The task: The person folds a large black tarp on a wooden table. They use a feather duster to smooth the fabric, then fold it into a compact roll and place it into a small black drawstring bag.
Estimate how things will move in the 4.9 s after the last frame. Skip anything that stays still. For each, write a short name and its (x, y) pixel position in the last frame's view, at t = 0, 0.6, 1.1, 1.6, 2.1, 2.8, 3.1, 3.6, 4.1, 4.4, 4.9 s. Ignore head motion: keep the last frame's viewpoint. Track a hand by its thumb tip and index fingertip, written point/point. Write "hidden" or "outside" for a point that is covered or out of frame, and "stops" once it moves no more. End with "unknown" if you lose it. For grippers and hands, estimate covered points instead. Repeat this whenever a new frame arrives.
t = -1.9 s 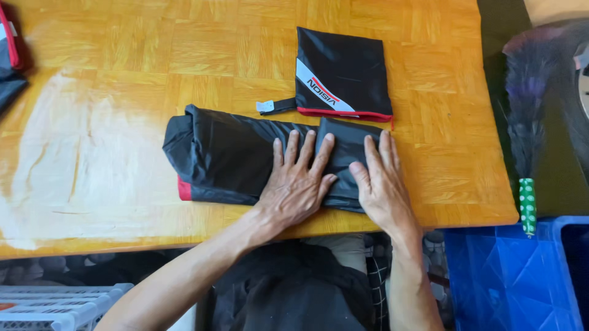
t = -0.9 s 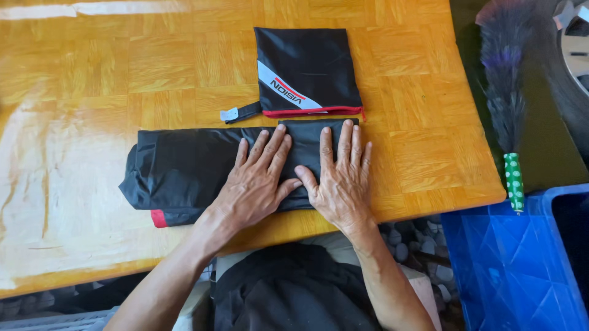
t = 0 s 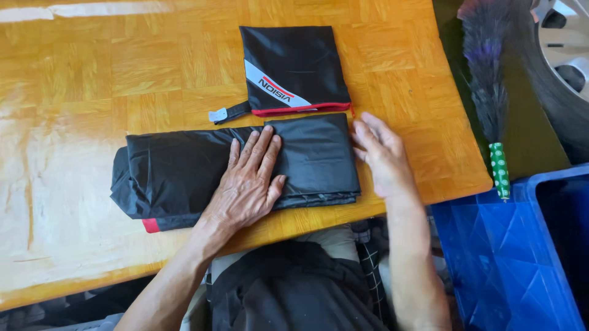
left hand: (286, 179)/(279, 138) (279, 181)/(280, 137) (279, 181)/(281, 138) (280, 181)/(280, 139) (275, 182)/(276, 140) (295, 192)/(276, 139) (291, 195)/(273, 140) (292, 211)/(273, 139) (292, 213)/(270, 140) (293, 213)/(270, 140) (291, 192)/(267, 140)
right hand: (360, 126)/(365, 113) (335, 121)/(339, 120) (300, 149)/(321, 122) (312, 150)/(344, 115) (334, 119)/(336, 122) (281, 160)/(285, 127) (279, 161)/(285, 127) (280, 161)/(287, 126) (284, 163)/(308, 109) (338, 110)/(333, 106) (331, 114)/(333, 110)

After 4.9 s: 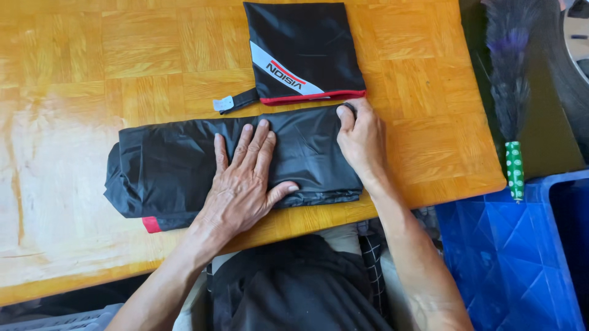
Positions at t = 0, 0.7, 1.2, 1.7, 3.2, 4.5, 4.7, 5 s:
left hand: (300, 190)/(274, 133) (309, 174)/(289, 130) (307, 184)/(285, 128) (307, 185)/(285, 129) (302, 184)/(276, 120) (270, 189)/(239, 163) (188, 223)/(137, 227) (226, 207)/(207, 220)
right hand: (343, 106)/(344, 101) (293, 145)/(314, 106) (290, 147)/(316, 105) (334, 128)/(354, 99) (293, 151)/(300, 115) (280, 161)/(279, 126) stops

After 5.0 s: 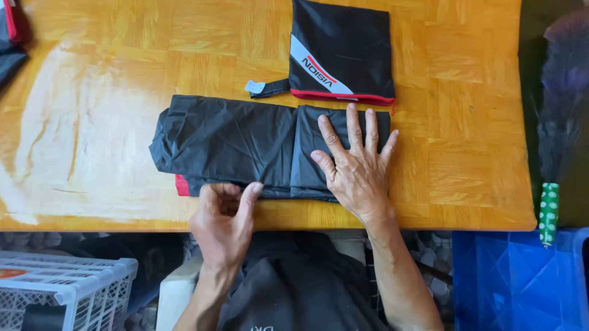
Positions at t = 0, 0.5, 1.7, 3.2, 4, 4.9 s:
folded black tarp with red trim: (272, 150) (274, 153) (271, 153) (292, 148) (342, 150) (342, 157)
left hand: (255, 186)/(236, 195) (295, 199)/(293, 179) (206, 182)/(121, 171) (272, 169)/(248, 152) (314, 195)/(336, 140) (337, 144)/(355, 111)
right hand: (313, 155)/(319, 118) (314, 157)/(320, 117) (306, 159)/(313, 120) (306, 156)/(314, 121) (356, 147)/(363, 134) (368, 145)/(395, 121)

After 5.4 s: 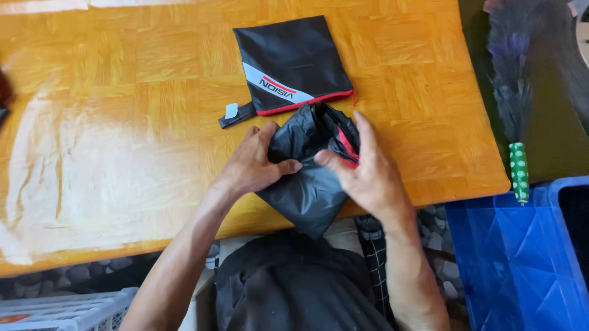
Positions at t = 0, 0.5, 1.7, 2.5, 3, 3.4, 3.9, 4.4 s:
left hand: (298, 169)/(280, 141) (307, 142)/(310, 90) (311, 145)/(313, 120) (310, 155)/(313, 103) (309, 147)/(315, 121) (310, 139)/(311, 118) (312, 134)/(311, 128) (314, 135)/(311, 120)
right hand: (316, 159)/(357, 116) (304, 158)/(346, 120) (314, 160)/(349, 131) (321, 158)/(336, 159) (320, 155)/(335, 133) (321, 153)/(330, 146) (322, 149)/(335, 153) (322, 147)/(336, 155)

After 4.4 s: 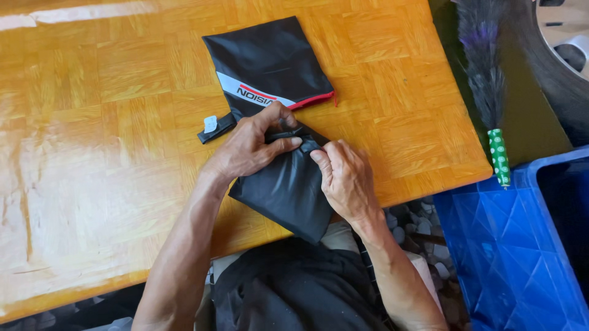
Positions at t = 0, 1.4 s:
left hand: (300, 142)/(296, 127) (299, 139)/(287, 118)
right hand: (310, 154)/(324, 159) (288, 148)/(307, 146)

